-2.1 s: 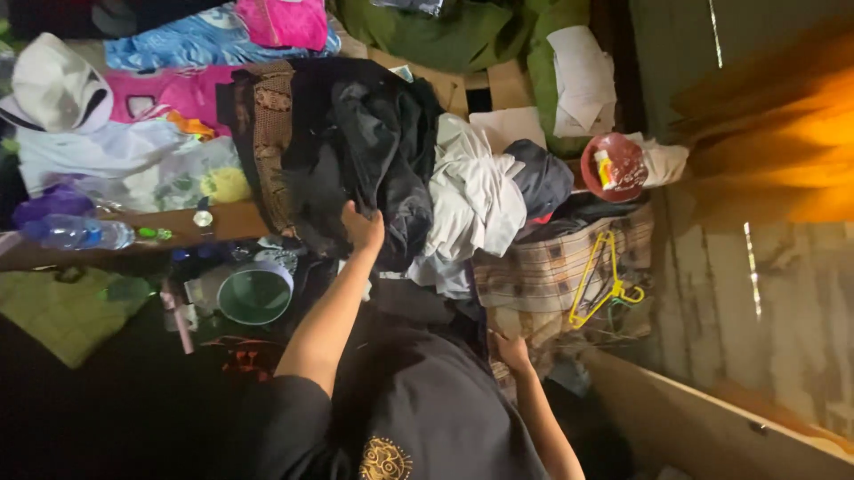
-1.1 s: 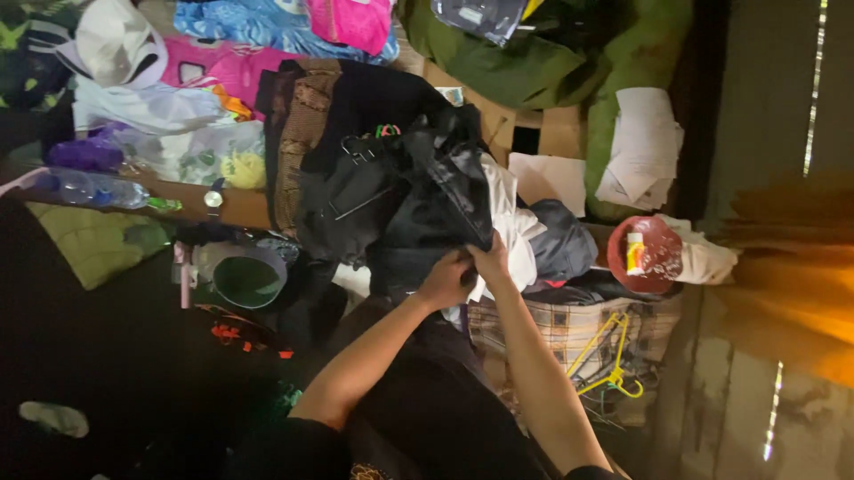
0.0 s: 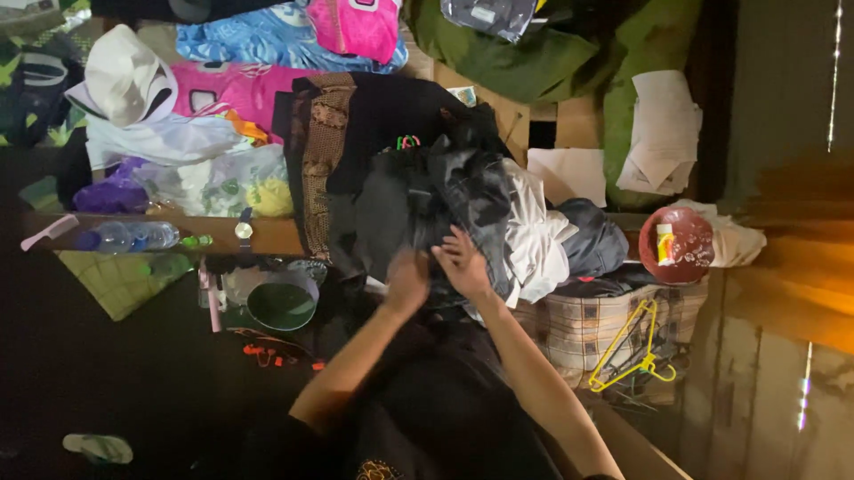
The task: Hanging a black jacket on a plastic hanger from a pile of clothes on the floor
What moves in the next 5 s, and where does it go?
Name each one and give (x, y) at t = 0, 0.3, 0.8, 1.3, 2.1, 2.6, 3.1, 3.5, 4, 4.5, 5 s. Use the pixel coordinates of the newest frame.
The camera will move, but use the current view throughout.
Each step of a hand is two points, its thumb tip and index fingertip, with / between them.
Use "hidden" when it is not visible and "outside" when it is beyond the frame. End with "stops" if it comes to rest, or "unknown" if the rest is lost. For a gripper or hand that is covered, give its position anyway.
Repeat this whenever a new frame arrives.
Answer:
bunch of pink, green and black hangers: (407, 143) (407, 143) (407, 143) (403, 207) (379, 232) (380, 242) (387, 222) (413, 248) (499, 236) (529, 243) (525, 250)
matte charcoal garment: (384, 213) (384, 213) (384, 213) (384, 213) (384, 213) (384, 213) (384, 213) (384, 213) (376, 210) (358, 210) (350, 198)
left hand: (428, 260)/(424, 264) (416, 252)/(395, 243) (464, 266)/(467, 257) (397, 240)/(397, 244) (384, 260)/(393, 260) (334, 250)/(343, 254) (355, 258)/(364, 255) (407, 290)/(414, 288) (411, 225)/(394, 215) (335, 194)/(317, 178) (463, 241)/(433, 213)
right hand: (445, 248)/(459, 226) (475, 235)/(476, 236) (469, 242)/(485, 242) (478, 252)/(490, 246) (457, 259)/(460, 250) (496, 229)/(496, 218) (476, 208)/(472, 203) (413, 249)/(408, 229) (503, 237)/(496, 227) (517, 239)/(516, 233) (508, 261)/(506, 255)

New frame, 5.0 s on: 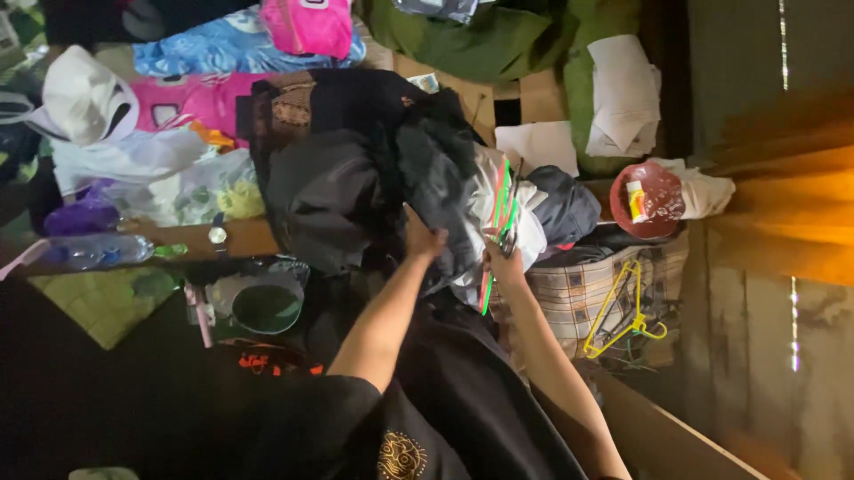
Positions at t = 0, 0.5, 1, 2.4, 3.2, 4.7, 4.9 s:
bunch of pink, green and black hangers: (499, 224) (498, 226) (500, 230) (528, 242) (520, 244) (535, 236) (574, 220)
shiny black garment: (438, 180) (378, 175) (364, 99) stops
white shirt: (502, 220) (502, 220) (502, 220) (455, 206) (410, 200) (401, 165) (401, 165)
gray garment: (564, 205) (564, 205) (564, 205) (564, 205) (564, 205) (557, 192) (547, 187)
black jacket with gray lining: hidden hidden hidden (530, 199) (530, 199) (480, 209) (463, 213)
left hand: (441, 228)/(409, 205) (343, 213)/(334, 209) (431, 236)/(397, 198) (399, 207)/(393, 210) (388, 240)/(379, 200) (490, 248)/(486, 243) (411, 217)/(402, 203)
right hand: (486, 239)/(483, 234) (491, 238)/(487, 233) (486, 249)/(483, 243) (512, 255)/(512, 249) (503, 255)/(503, 250) (530, 252)/(530, 250) (559, 232)/(564, 233)

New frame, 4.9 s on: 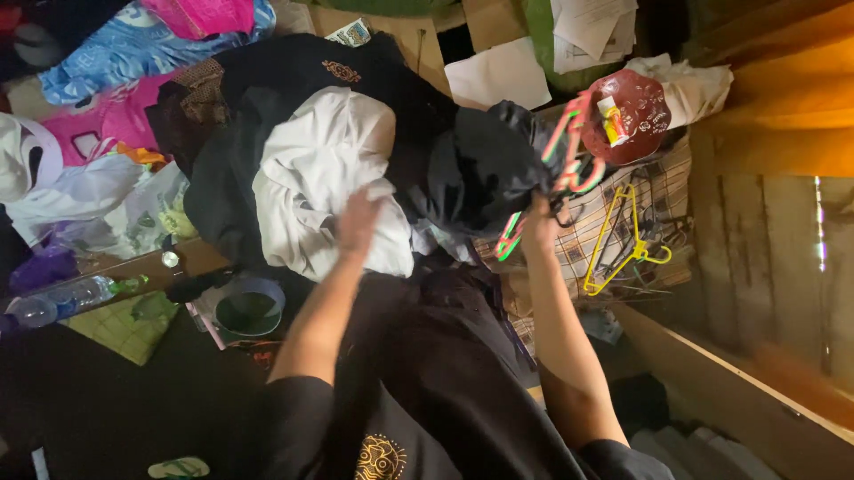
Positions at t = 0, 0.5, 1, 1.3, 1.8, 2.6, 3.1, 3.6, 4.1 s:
bunch of pink, green and black hangers: (551, 173) (533, 178) (526, 187) (526, 187) (526, 189) (525, 187) (529, 191) (523, 194) (518, 197)
gray garment: (494, 160) (510, 132) (511, 127) (513, 136) (513, 138) (516, 121) (521, 125) (517, 133) (513, 138)
black jacket with gray lining: (430, 193) (430, 193) (425, 180) (413, 178) (407, 185) (435, 173) (437, 173) (406, 176) (416, 184)
left hand: (380, 204)/(368, 190) (387, 198)/(379, 186) (363, 170)/(359, 170) (318, 173)/(317, 172) (263, 189)/(276, 173) (410, 203)/(402, 188) (402, 197)/(399, 189) (339, 174)/(333, 177) (359, 175)/(353, 158)
right hand: (537, 191)/(543, 191) (519, 185)/(527, 179) (511, 195)/(517, 196) (509, 198)/(516, 198) (510, 198)/(515, 196) (507, 196)/(514, 190) (512, 198)/(517, 196) (505, 202)/(509, 201) (500, 207)/(506, 208)

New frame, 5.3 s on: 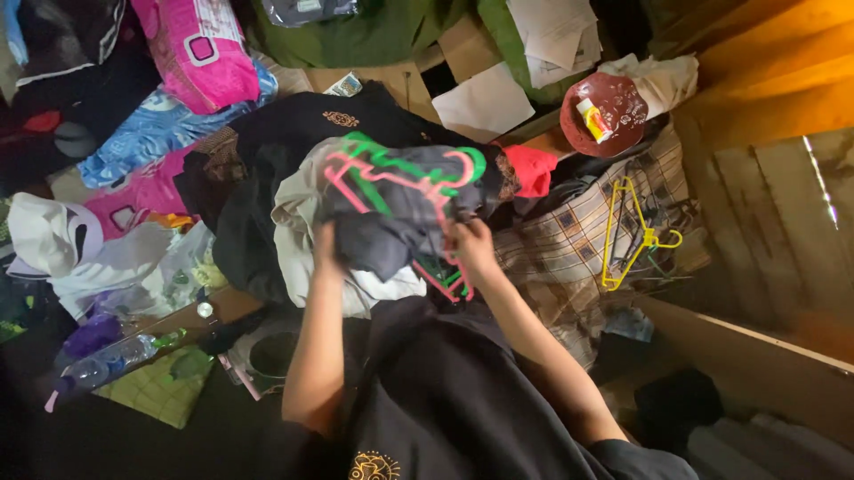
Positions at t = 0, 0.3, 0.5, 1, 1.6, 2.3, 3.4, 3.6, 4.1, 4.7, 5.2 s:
bunch of pink, green and black hangers: (404, 200) (510, 213) (510, 210) (453, 195) (444, 212) (450, 179) (475, 163) (471, 183) (444, 223) (456, 225) (532, 147)
gray garment: (387, 217) (338, 205) (283, 194) (301, 174) (302, 180) (270, 217) (229, 230) stops
black jacket with gray lining: (437, 223) (445, 227) (445, 227) (445, 227) (445, 227) (393, 237) (424, 222) (417, 225) (395, 247) (417, 253) (449, 227)
left hand: (328, 213)/(343, 202) (248, 209)/(265, 186) (195, 211)/(208, 182) (342, 234)/(289, 220) (335, 241)/(325, 235) (319, 236)/(277, 231) (402, 248)/(393, 215) (399, 243)/(389, 212) (415, 273)/(415, 250) (378, 273)/(374, 243) (374, 250)/(376, 248)
right hand: (455, 225)/(451, 223) (501, 206)/(502, 201) (498, 205)/(499, 202) (433, 210)/(441, 207) (429, 232)/(438, 232) (425, 243)/(441, 244) (445, 263)/(465, 253) (473, 232)/(495, 231) (418, 223)/(435, 217) (445, 241)/(447, 246) (527, 243)/(523, 219)

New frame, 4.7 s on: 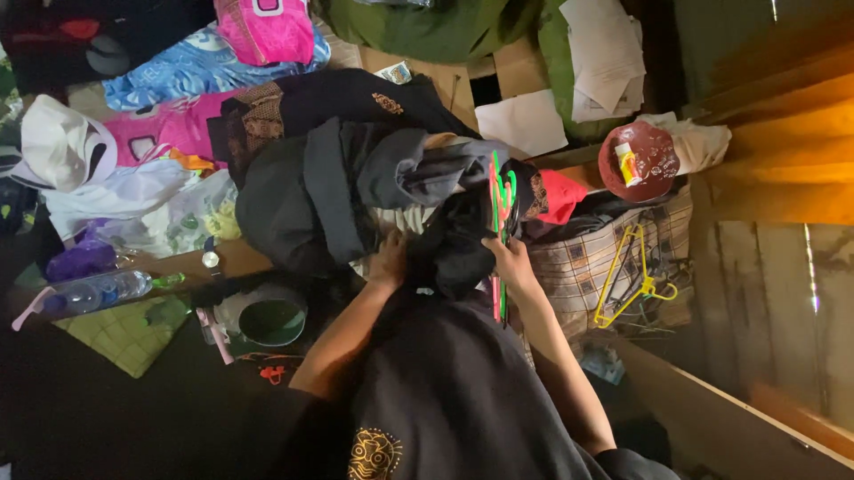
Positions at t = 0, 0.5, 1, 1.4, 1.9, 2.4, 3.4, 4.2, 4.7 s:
bunch of pink, green and black hangers: (500, 227) (607, 162) (629, 163) (571, 165) (559, 192) (501, 155) (546, 123) (615, 107) (490, 172)
black jacket with gray lining: (454, 247) (494, 226) (480, 220) (465, 219) (421, 203) (394, 200) (472, 179) (453, 212) (425, 205)
left hand: (404, 260)/(406, 229) (401, 237)/(402, 236) (345, 191)/(362, 189) (377, 214)/(369, 201) (292, 138)/(293, 121) (324, 118)/(311, 102) (435, 189)/(437, 158) (385, 194)/(392, 192) (392, 178)/(406, 179)
right hand: (487, 239)/(487, 245) (584, 254)/(582, 231) (600, 263)/(595, 232) (551, 256)/(548, 239) (549, 214)/(541, 216) (455, 200)/(467, 157) (537, 150)/(540, 137) (550, 141)/(569, 121) (462, 193)/(469, 182)

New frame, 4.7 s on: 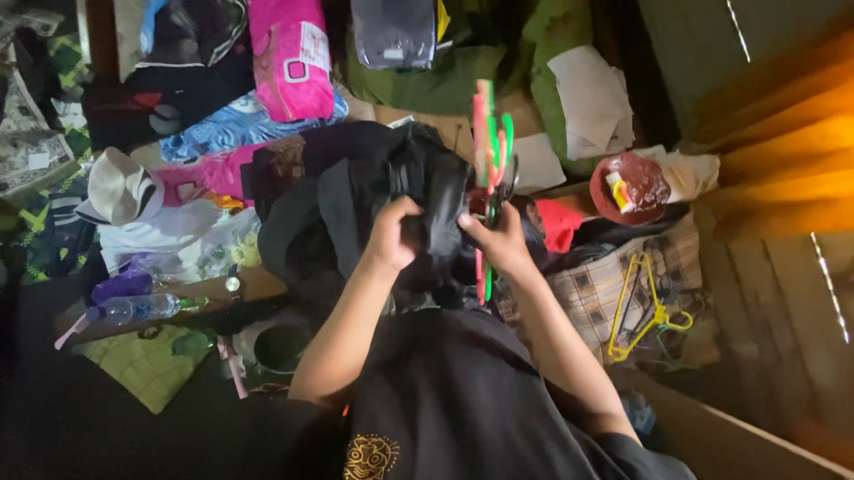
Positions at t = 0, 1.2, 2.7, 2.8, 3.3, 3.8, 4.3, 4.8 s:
bunch of pink, green and black hangers: (488, 180) (505, 216) (548, 216) stops
black jacket with gray lining: (434, 220) (393, 233) (389, 227) (379, 220) (373, 207) (424, 260) (429, 265) (415, 262)
left hand: (405, 203)/(418, 204) (376, 184)/(372, 183) (355, 221)/(347, 224) (343, 222)/(334, 217) (352, 184)/(335, 169) (393, 331)/(396, 320) (418, 303)/(433, 310) (361, 330)/(356, 327)
right hand: (468, 214)/(474, 205) (500, 214)/(499, 213) (420, 247)/(427, 233) (422, 244)/(424, 238) (421, 236)/(432, 224) (464, 328)/(470, 318) (480, 290)/(464, 290) (499, 295)/(495, 291)

